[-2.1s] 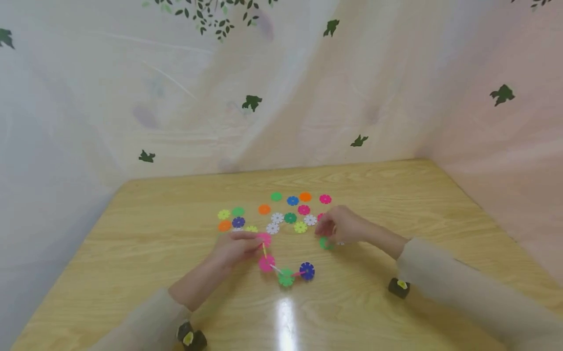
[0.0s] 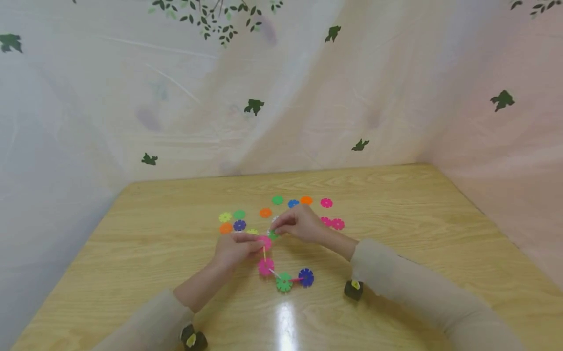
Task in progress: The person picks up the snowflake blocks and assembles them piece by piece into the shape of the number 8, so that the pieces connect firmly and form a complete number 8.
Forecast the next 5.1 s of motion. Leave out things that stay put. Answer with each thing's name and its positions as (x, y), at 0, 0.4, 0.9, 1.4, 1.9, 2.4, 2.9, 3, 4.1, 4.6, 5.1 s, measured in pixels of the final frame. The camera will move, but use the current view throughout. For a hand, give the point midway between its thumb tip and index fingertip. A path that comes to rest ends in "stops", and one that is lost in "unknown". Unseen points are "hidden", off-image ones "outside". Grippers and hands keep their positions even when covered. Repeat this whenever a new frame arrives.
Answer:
white snowflake block: (340, 243) (340, 243) (340, 243) (340, 243) (340, 243) (340, 243) (337, 244) (333, 246) (287, 237) (280, 234) (279, 233)
right hand: (274, 231) (272, 231) (271, 232) (274, 235) (294, 224) (341, 241) (338, 243) (336, 243) (290, 233) (281, 229) (279, 229)

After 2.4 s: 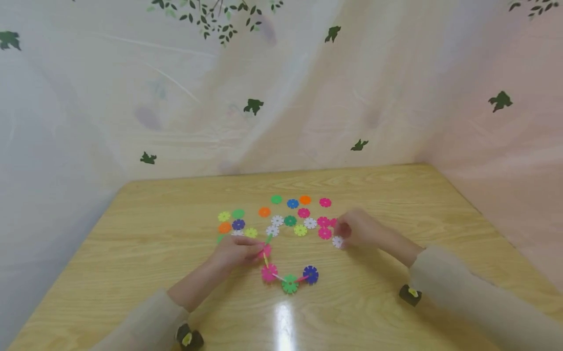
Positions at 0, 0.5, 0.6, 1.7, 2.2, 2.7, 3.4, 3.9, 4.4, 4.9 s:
multicolored snowflake block chain: (280, 278) (280, 278) (280, 278) (279, 279) (279, 281) (277, 281) (282, 277) (282, 290) stops
green snowflake block: (269, 240) (268, 240) (270, 241) (270, 241) (270, 242) (271, 241) (273, 246) (269, 260) stops
white snowflake block: (339, 242) (337, 244) (332, 246) (286, 237) (280, 234) (278, 233) (275, 234) (272, 248) (267, 246) (266, 247)
right hand: (340, 241) (338, 243) (335, 243) (289, 233) (280, 229) (279, 229) (281, 232) (275, 243) (285, 223) (301, 228)

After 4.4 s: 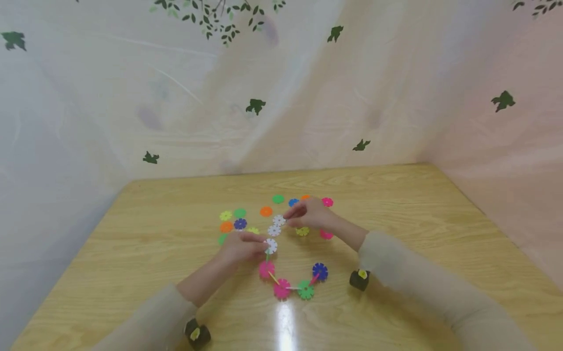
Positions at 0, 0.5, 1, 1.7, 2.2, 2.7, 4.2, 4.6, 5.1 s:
yellow snowflake block: (302, 231) (302, 231) (302, 244) (285, 241) (280, 239) stops
right hand: (287, 223) (303, 228) (302, 244) (287, 237) (284, 235) (283, 235) (309, 224) (326, 234) (329, 237)

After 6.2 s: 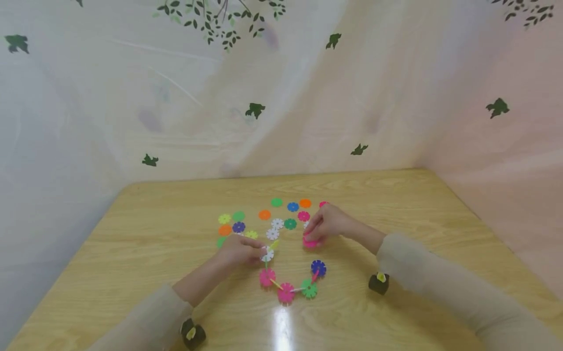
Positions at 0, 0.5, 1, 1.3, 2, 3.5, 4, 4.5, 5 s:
green snowflake block: (267, 266) (268, 266) (266, 266) (268, 265) (272, 268) (268, 277) stops
white snowflake block: (267, 254) (269, 254) (268, 254) (270, 254) (270, 256) (266, 265) stops
yellow snowflake block: (274, 245) (276, 245) (275, 245) (276, 246) (275, 246) (270, 254) stops
pink snowflake block: (311, 241) (293, 238) (287, 240) (287, 241) (281, 238) (276, 246) stops
pink snowflake block: (336, 226) (336, 226) (336, 226) (336, 226) (336, 226) (336, 226) (336, 226) (336, 227) (326, 240)
left hand: (266, 252) (268, 251) (268, 251) (269, 249) (268, 253) (275, 243) stops
right hand: (307, 237) (291, 234) (285, 236) (284, 237) (287, 232) (290, 233) (323, 214) (336, 229) (326, 236)

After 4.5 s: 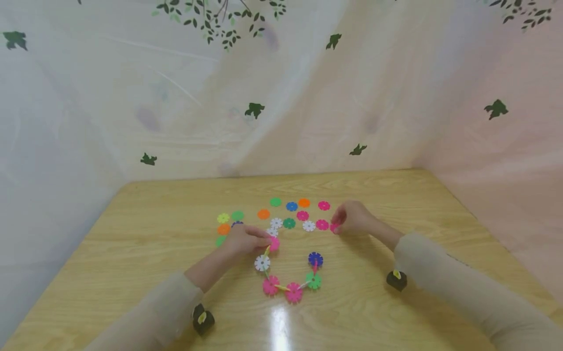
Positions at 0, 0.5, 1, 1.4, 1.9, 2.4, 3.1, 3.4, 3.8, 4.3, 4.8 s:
pink snowflake block: (335, 227) (326, 240) (300, 242) (288, 242) (283, 241) stops
right hand: (335, 228) (325, 235) (299, 239) (290, 240) (283, 242) (280, 239) (282, 243) (288, 239) (301, 238) (318, 229) (323, 226)

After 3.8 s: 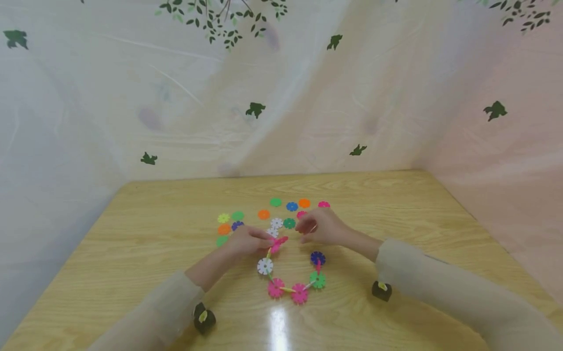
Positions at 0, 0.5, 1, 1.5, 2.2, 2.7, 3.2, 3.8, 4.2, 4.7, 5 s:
multicolored snowflake block chain: (279, 288) (279, 288) (278, 289) (278, 288) (278, 289) (278, 290) (279, 289) (278, 288) (286, 290) (288, 299) (288, 300)
green snowflake block: (270, 278) (270, 279) (269, 279) (269, 279) (269, 279) (269, 280) (270, 280) (269, 278) (281, 286) (284, 298) (284, 299)
white snowflake block: (265, 266) (265, 267) (264, 268) (264, 267) (263, 269) (263, 269) (265, 268) (265, 266) (273, 278) (274, 291) (274, 293)
yellow snowflake block: (268, 254) (268, 256) (267, 256) (267, 255) (266, 256) (267, 257) (268, 256) (267, 254) (273, 265) (270, 279) (271, 280)
pink snowflake block: (274, 248) (274, 248) (273, 248) (273, 248) (272, 248) (273, 249) (275, 247) (274, 245) (274, 254) (270, 266) (268, 268)
pink snowflake block: (281, 241) (281, 241) (279, 241) (279, 241) (278, 241) (279, 242) (281, 243) (281, 240) (281, 247) (276, 257) (274, 259)
pink snowflake block: (324, 224) (324, 224) (323, 223) (323, 225) (316, 230) (301, 233) (293, 237) (290, 237) (290, 239) (285, 249) (281, 250)
right hand: (300, 236) (318, 228) (323, 225) (323, 227) (314, 225) (300, 229) (294, 234) (291, 232) (293, 235) (287, 242) (291, 234)

